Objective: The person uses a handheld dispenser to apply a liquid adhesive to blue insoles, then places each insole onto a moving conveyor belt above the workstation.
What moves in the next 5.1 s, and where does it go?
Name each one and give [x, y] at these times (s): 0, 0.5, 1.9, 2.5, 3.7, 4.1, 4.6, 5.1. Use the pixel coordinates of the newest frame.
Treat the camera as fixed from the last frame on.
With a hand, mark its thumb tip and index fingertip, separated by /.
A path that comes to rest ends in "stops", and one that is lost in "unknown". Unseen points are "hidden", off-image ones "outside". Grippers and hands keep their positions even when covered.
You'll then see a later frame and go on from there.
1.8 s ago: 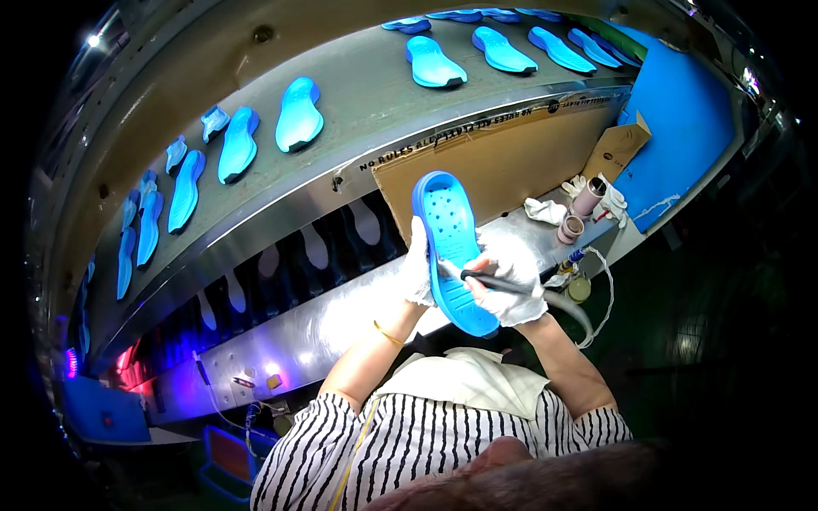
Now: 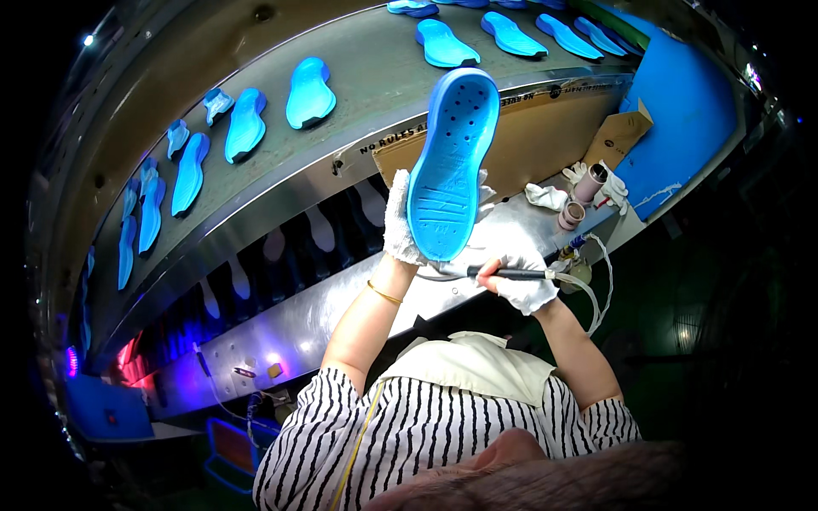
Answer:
black adhesive brush dispenser with hose: [505, 272] [495, 261] [507, 262] [541, 180] [551, 236] [541, 237] [525, 249] [514, 242]
blue shoe sole: [451, 166] [478, 180] [475, 188] [486, 209] [405, 50] stops
blue shoe sole: [309, 93] [309, 93] [309, 93] [309, 93] [309, 93] [311, 93] [430, 283] [475, 265]
left hand: [399, 169]/[465, 160] [435, 161]/[471, 174] [436, 185]/[486, 183] [443, 197]/[498, 204] [384, 101]/[377, 78] [284, 112]/[289, 102] [377, 204]/[441, 210] [421, 209]/[473, 206]
right hand: [483, 283]/[486, 276] [476, 271]/[480, 266] [480, 261]/[481, 256] [521, 180]/[523, 176] [527, 237]/[534, 229] [519, 243]/[523, 232] [502, 248]/[514, 233] [487, 236]/[499, 223]

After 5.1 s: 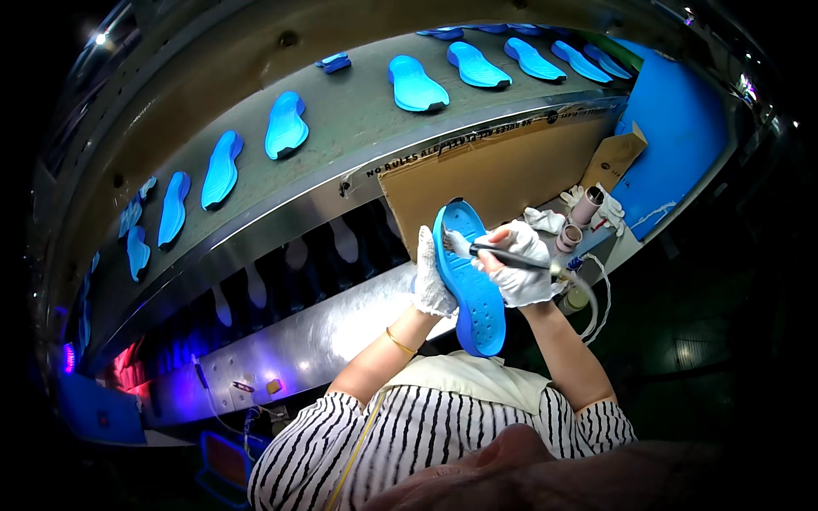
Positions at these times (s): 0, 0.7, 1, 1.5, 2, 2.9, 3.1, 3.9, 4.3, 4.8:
black adhesive brush dispenser with hose: [504, 257] [504, 299] [502, 297] [488, 299] [491, 290] [499, 269] [506, 281] [495, 280] [492, 296] [513, 277]
blue shoe sole: [469, 278] [450, 288] [449, 261] [407, 222] [441, 216] [449, 244] [430, 226] [457, 282] [449, 266] [453, 254]
left hand: [420, 229]/[467, 227] [410, 254]/[462, 259] [410, 246]/[463, 246] [354, 232]/[434, 195] [408, 216]/[465, 210] [455, 204]/[462, 222] [418, 195]/[444, 212] [421, 233]/[466, 239] [405, 224]/[461, 226] [396, 233]/[467, 233]
right hand: [479, 252]/[490, 241] [479, 304]/[484, 297] [480, 301]/[484, 295] [470, 301]/[472, 293] [473, 308]/[474, 297] [484, 286]/[484, 281] [493, 289]/[495, 285] [477, 276]/[484, 266] [468, 298]/[473, 286] [491, 277]/[496, 270]

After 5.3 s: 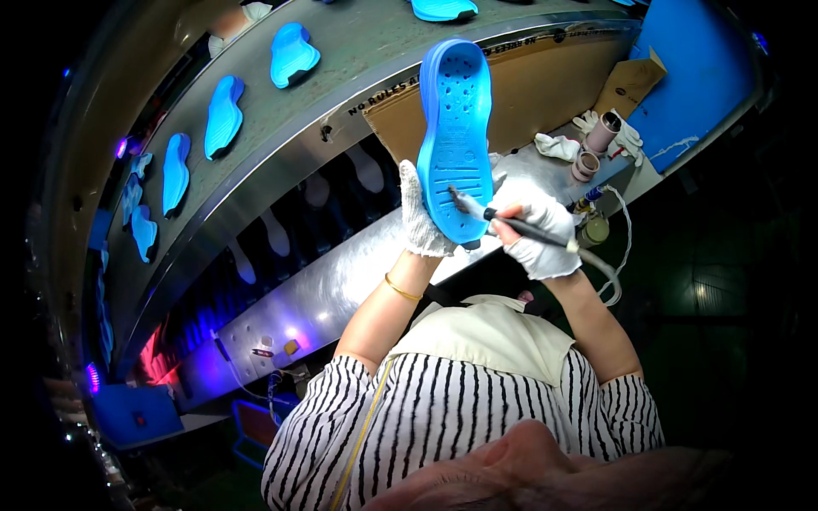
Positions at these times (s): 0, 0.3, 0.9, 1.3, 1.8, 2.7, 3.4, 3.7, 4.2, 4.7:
black adhesive brush dispenser with hose: [516, 225] [514, 228] [511, 258] [511, 229] [517, 217] [513, 241] [544, 183] [559, 148] [532, 157] [551, 187]
blue shoe sole: [456, 141] [443, 138] [453, 129] [474, 137] [497, 182] [485, 154] [473, 172] [470, 175] [451, 151] [380, 12]
left hand: [398, 161]/[463, 137] [390, 155]/[456, 127] [393, 135]/[466, 120] [417, 127]/[478, 130] [470, 147]/[485, 153] [432, 141]/[488, 146] [429, 168]/[475, 162] [431, 164]/[487, 162] [406, 141]/[460, 136] [375, 30]/[360, 20]
right hand: [494, 225]/[498, 217] [489, 238]/[490, 225] [495, 266]/[495, 260] [494, 233]/[500, 229] [498, 240]/[501, 233] [492, 244]/[492, 238] [513, 173]/[514, 175] [528, 142]/[528, 139] [508, 166]/[508, 160] [526, 185]/[533, 179]

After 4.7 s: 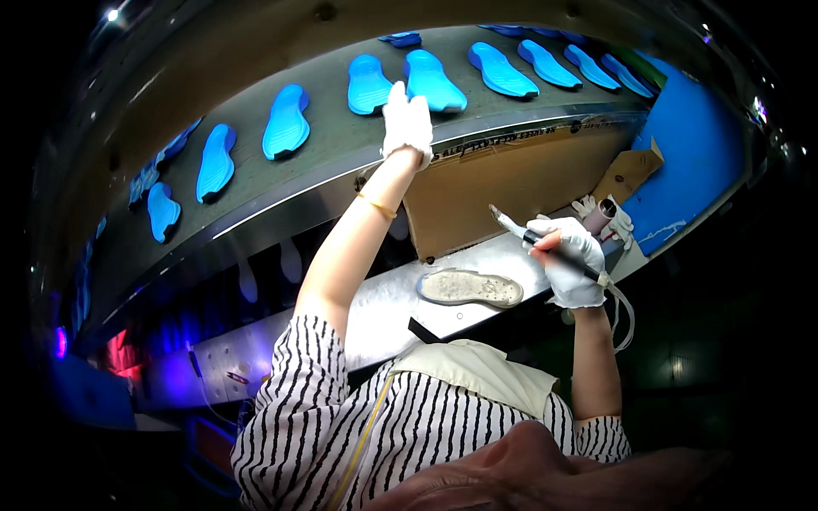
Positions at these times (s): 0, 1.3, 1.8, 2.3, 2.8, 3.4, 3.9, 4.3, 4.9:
black adhesive brush dispenser with hose: [555, 252] [540, 255] [511, 247] [489, 292] [509, 323] [490, 334] [502, 326] [503, 321] [495, 317]
blue shoe sole: [368, 86] [339, 270] [450, 295] [454, 291] [451, 316] [416, 264] [422, 248] [474, 253] [454, 262]
left hand: [420, 98]/[407, 85] [235, 175]/[272, 200] [399, 238]/[461, 236] [401, 241]/[457, 239] [408, 273]/[467, 280] [360, 256]/[456, 231] [366, 271]/[464, 223] [457, 237]/[480, 240] [468, 216]/[473, 229]
right hand: [534, 250]/[541, 244] [524, 257]/[531, 240] [488, 248]/[498, 237] [469, 288]/[476, 276] [486, 329]/[491, 319] [472, 342]/[477, 332] [482, 332]/[489, 325] [488, 337]/[490, 332] [482, 328]/[480, 323]

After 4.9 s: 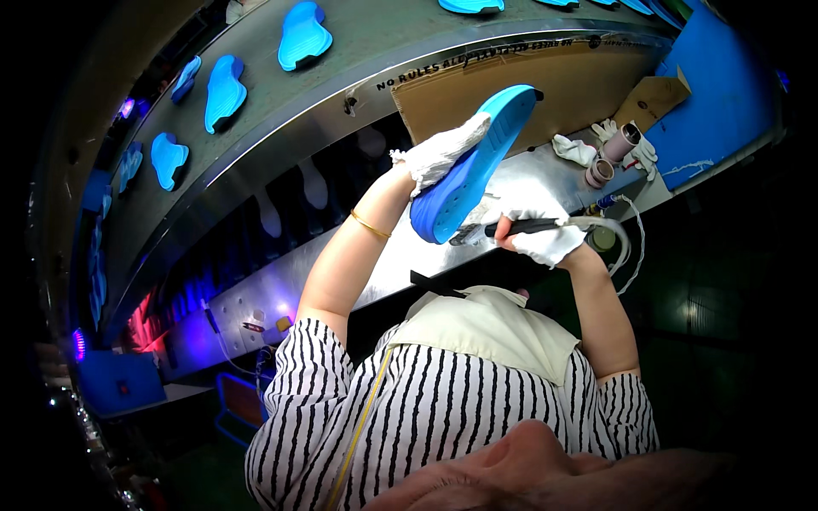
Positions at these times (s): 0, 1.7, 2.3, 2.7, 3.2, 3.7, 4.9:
black adhesive brush dispenser with hose: [519, 227] [507, 247] [526, 236] [516, 252] [529, 246] [521, 241] [526, 262]
blue shoe sole: [473, 166] [470, 189] [487, 172] [475, 145] [476, 141] [499, 147] [515, 160]
left hand: [486, 118]/[492, 138] [430, 151]/[487, 149] [432, 164]/[499, 155] [412, 151]/[479, 131] [410, 137]/[485, 122] [434, 120]/[499, 129] [459, 134]/[516, 146]
right hand: [505, 239]/[503, 233] [491, 235]/[497, 222] [504, 238]/[513, 227] [497, 254]/[502, 244] [509, 251]/[513, 247] [501, 242]/[509, 237] [499, 281]/[502, 272]

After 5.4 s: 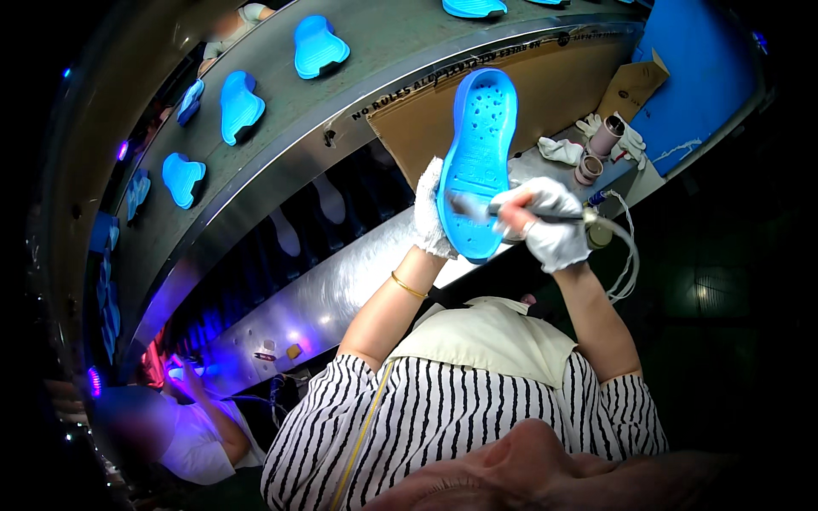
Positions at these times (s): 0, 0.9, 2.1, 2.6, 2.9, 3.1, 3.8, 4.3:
black adhesive brush dispenser with hose: [527, 213] [530, 223] [526, 208] [602, 217] [598, 230] [590, 223] [573, 215] [509, 253]
blue shoe sole: [477, 166] [470, 181] [480, 178] [459, 91] [403, 5] stops
blue shoe sole: [318, 47] [318, 47] [318, 47] [318, 47] [318, 47] [318, 47] [261, 172] [443, 255]
left hand: [437, 159]/[481, 156] [426, 168]/[477, 165] [437, 171]/[479, 171] [402, 69]/[486, 69] [411, 32]/[450, 39] [399, 47]/[384, 25] [115, 191]/[161, 174] [380, 187]/[456, 179]
right hand: [501, 213]/[504, 208] [514, 228]/[516, 221] [503, 209]/[509, 201] [580, 212]/[589, 212] [569, 222]/[580, 220] [568, 220]/[578, 214] [555, 215]/[563, 205] [494, 251]/[499, 245]

